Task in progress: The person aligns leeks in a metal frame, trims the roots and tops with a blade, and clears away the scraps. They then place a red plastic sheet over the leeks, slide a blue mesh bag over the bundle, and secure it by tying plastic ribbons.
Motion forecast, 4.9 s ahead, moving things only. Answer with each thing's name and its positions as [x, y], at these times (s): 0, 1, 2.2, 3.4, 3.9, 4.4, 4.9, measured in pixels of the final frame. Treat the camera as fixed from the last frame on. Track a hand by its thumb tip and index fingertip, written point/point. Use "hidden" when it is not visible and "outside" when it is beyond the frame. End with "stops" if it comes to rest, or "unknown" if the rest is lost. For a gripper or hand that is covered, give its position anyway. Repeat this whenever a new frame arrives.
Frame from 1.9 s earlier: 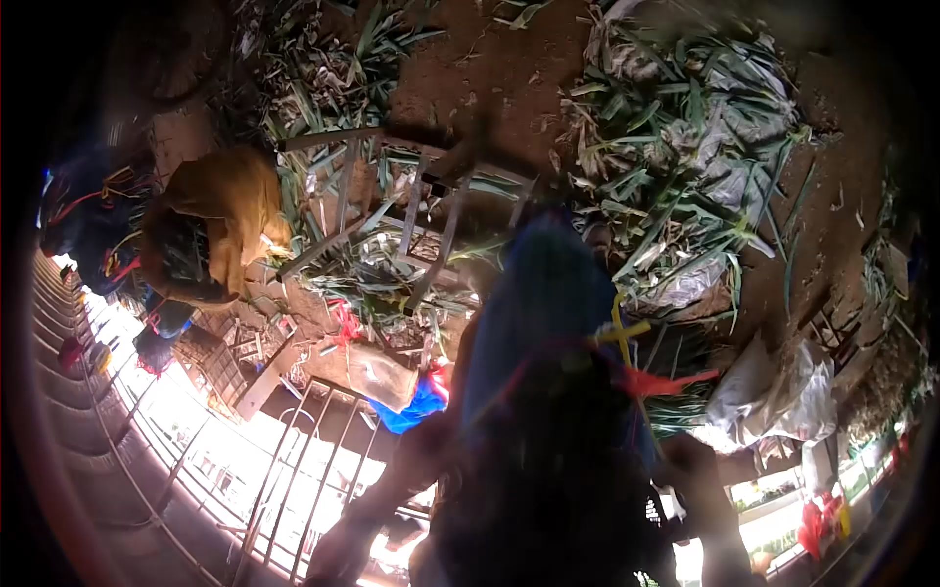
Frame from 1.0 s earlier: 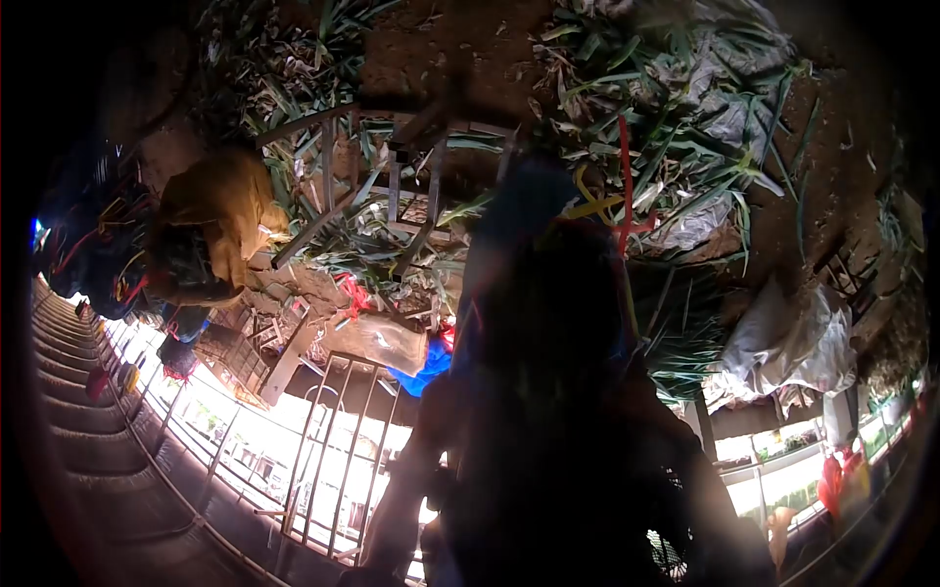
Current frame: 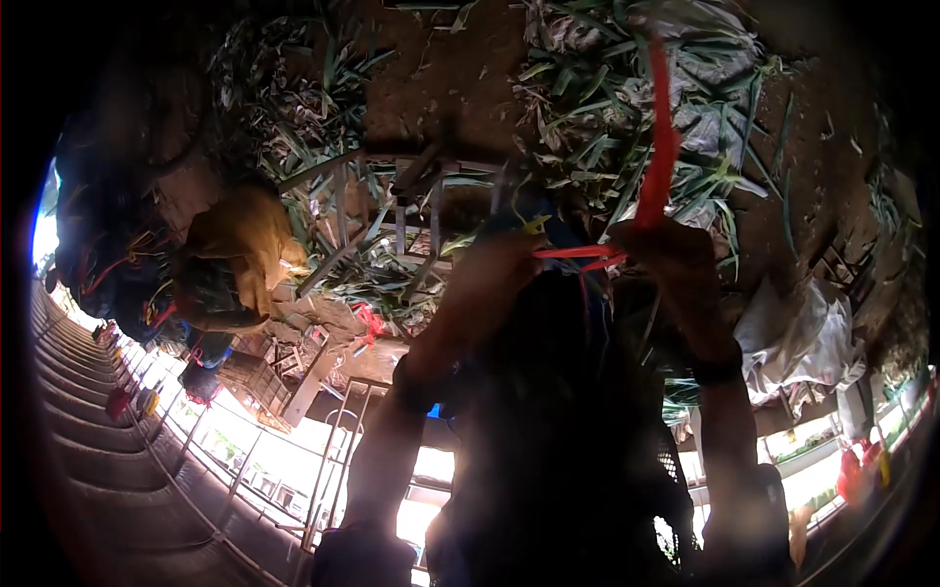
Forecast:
blue mesh bag of leeks: [551, 271] [544, 339] [515, 339] [525, 280] [505, 276] [505, 280] [498, 308]
red plastic ribbon: [639, 227] [425, 339] [393, 338] [599, 211] [552, 200] [551, 207] [567, 293]
yellow plastic ribbon: [532, 225] [532, 225] [532, 225] [525, 214] [500, 173] [497, 168] [414, 355]
left hand: [534, 261]/[539, 241] [435, 343]/[498, 312] [455, 271]/[490, 268] [504, 219]/[499, 214] [473, 197]/[488, 194] [498, 197]/[513, 189] [354, 299]/[377, 293]
right hand: [620, 236]/[614, 226] [497, 342]/[488, 323] [551, 328]/[548, 296] [569, 206]/[555, 215] [522, 220]/[522, 216] [520, 236]/[520, 231] [530, 276]/[525, 256]

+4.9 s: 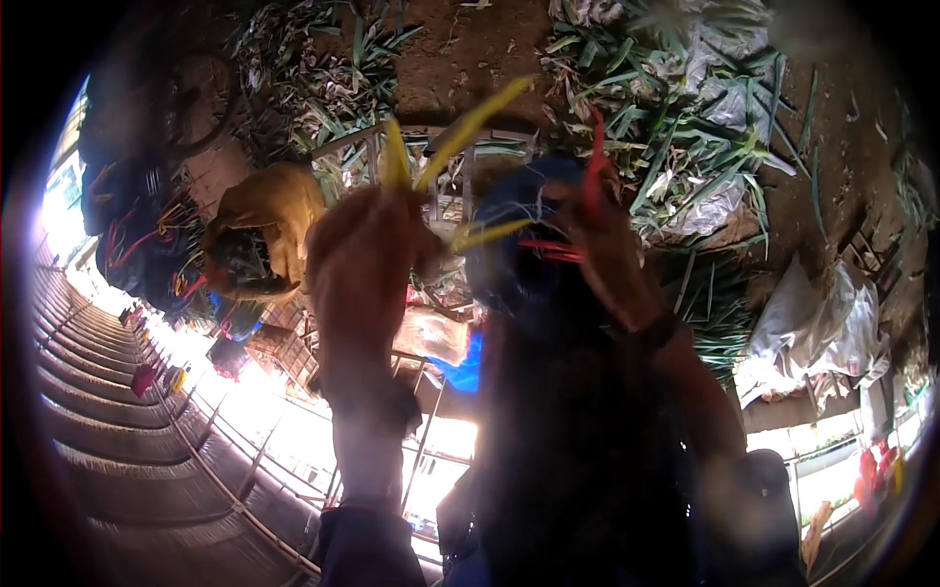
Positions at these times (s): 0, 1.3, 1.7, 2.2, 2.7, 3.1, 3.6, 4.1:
blue mesh bag of leeks: [526, 235] [546, 256] [540, 249] [525, 238] [523, 243] [515, 240] [514, 235] [505, 239]
red plastic ribbon: [590, 198] [488, 192] [498, 187] [533, 187] [511, 262] [545, 290] [508, 285] [497, 258]
yellow plastic ribbon: [441, 220] [470, 180] [494, 200] [561, 169] [579, 222] [540, 248] [532, 255] [505, 261]
left hand: [387, 199]/[409, 198] [507, 250]/[507, 263] [510, 235]/[503, 242] [568, 241]/[561, 229] [480, 285]/[481, 267] [540, 320]/[530, 298] [518, 263]/[527, 252] [406, 235]/[405, 232]
right hand: [558, 213]/[553, 196] [582, 202]/[584, 179] [533, 258]/[534, 237] [509, 269]/[504, 249] [532, 242]/[524, 251] [528, 235]/[528, 247] [539, 237]/[526, 247] [579, 213]/[563, 209]

